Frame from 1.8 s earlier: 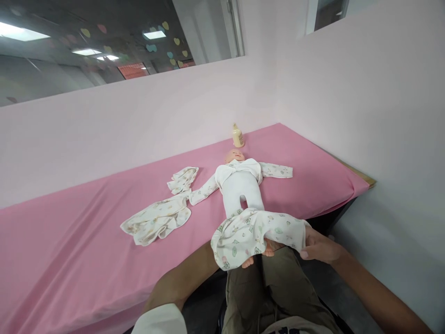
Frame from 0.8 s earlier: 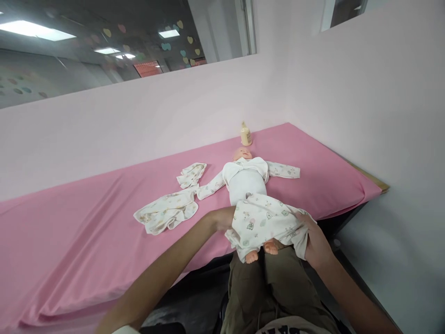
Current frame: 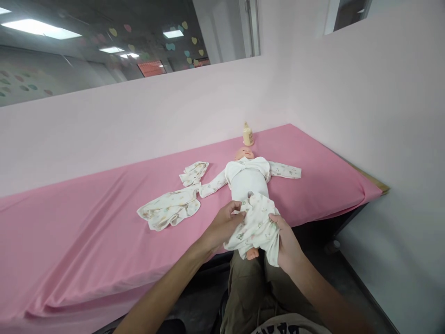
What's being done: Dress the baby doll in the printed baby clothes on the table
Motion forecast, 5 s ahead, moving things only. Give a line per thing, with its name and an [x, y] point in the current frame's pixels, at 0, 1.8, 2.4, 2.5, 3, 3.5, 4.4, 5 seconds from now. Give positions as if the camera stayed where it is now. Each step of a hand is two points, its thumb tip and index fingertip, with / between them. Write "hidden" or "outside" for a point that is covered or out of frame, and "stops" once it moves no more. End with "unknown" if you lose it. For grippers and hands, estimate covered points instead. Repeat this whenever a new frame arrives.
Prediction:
printed baby pants: [256, 227] [269, 249] [273, 248] [273, 249] [272, 246] [272, 246] [277, 238] [275, 229]
left hand: [250, 212]/[249, 208] [271, 193]/[266, 190] [277, 207]/[256, 191] [276, 207]/[255, 191] [276, 208]/[255, 190] [277, 207]/[254, 189] [283, 264]/[280, 233] [276, 250]/[276, 235]
right hand: [267, 213]/[256, 212] [277, 239]/[273, 229] [286, 228]/[279, 216] [284, 231]/[278, 217] [270, 239]/[266, 228] [273, 243]/[271, 228] [274, 227]/[274, 223] [271, 227]/[273, 217]

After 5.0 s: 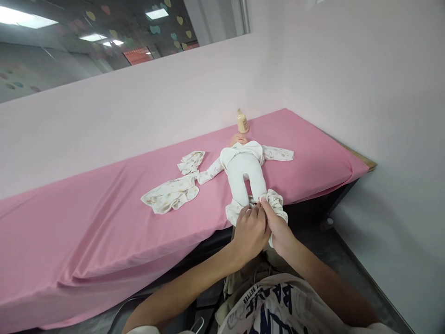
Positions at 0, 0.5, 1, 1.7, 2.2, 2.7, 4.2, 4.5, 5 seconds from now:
printed baby pants: [264, 205] [263, 205] [257, 201] [257, 202] [257, 197] [252, 199] [248, 193] stops
left hand: [266, 222]/[266, 210] [261, 211]/[262, 211] [250, 200]/[253, 202] [252, 215]/[258, 193] [246, 196]/[251, 185] [236, 200]/[237, 197] [226, 168]/[226, 169] stops
right hand: [260, 202]/[263, 195] [259, 206]/[258, 203] [265, 226]/[262, 210] [269, 203]/[262, 195] [273, 192]/[268, 192] unknown

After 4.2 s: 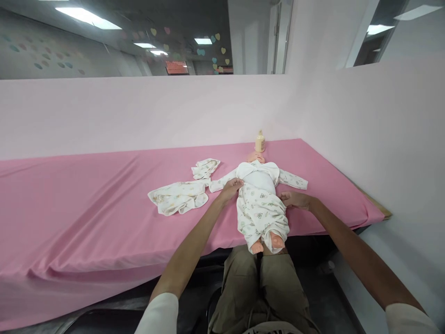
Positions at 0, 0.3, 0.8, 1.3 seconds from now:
left hand: [245, 184]/[243, 185] [244, 185]/[243, 185] [244, 185]/[242, 186] [239, 197]/[242, 192]
right hand: [283, 208]/[278, 205] [281, 215]/[277, 212] [277, 203]/[279, 202] [280, 194]/[277, 193]

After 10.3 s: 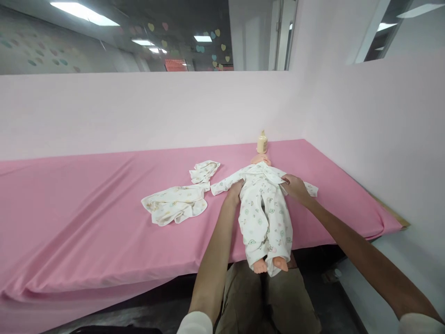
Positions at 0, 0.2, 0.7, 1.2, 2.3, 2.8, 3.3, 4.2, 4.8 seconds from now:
printed long-sleeved baby shirt: [262, 174] [264, 175] [264, 180] [263, 181] [263, 181] [260, 186] stops
left hand: [245, 176]/[246, 179] [250, 179]/[246, 179] [237, 199]/[242, 192] [232, 202]/[234, 200] [256, 180]/[261, 181] [257, 176]/[260, 176] [256, 177]/[259, 177] [259, 168]/[261, 171] [260, 168]/[262, 170]
right hand: [281, 182]/[281, 185] [284, 180]/[282, 183] [286, 194]/[286, 195] [294, 198]/[297, 206] [267, 190]/[270, 197] [258, 168]/[260, 169] [262, 168]/[261, 168] stops

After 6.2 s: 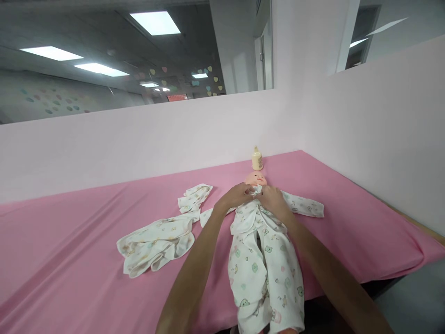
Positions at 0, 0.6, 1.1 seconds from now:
left hand: [255, 196]/[254, 197] [250, 192]/[252, 194] [245, 197]/[238, 197]

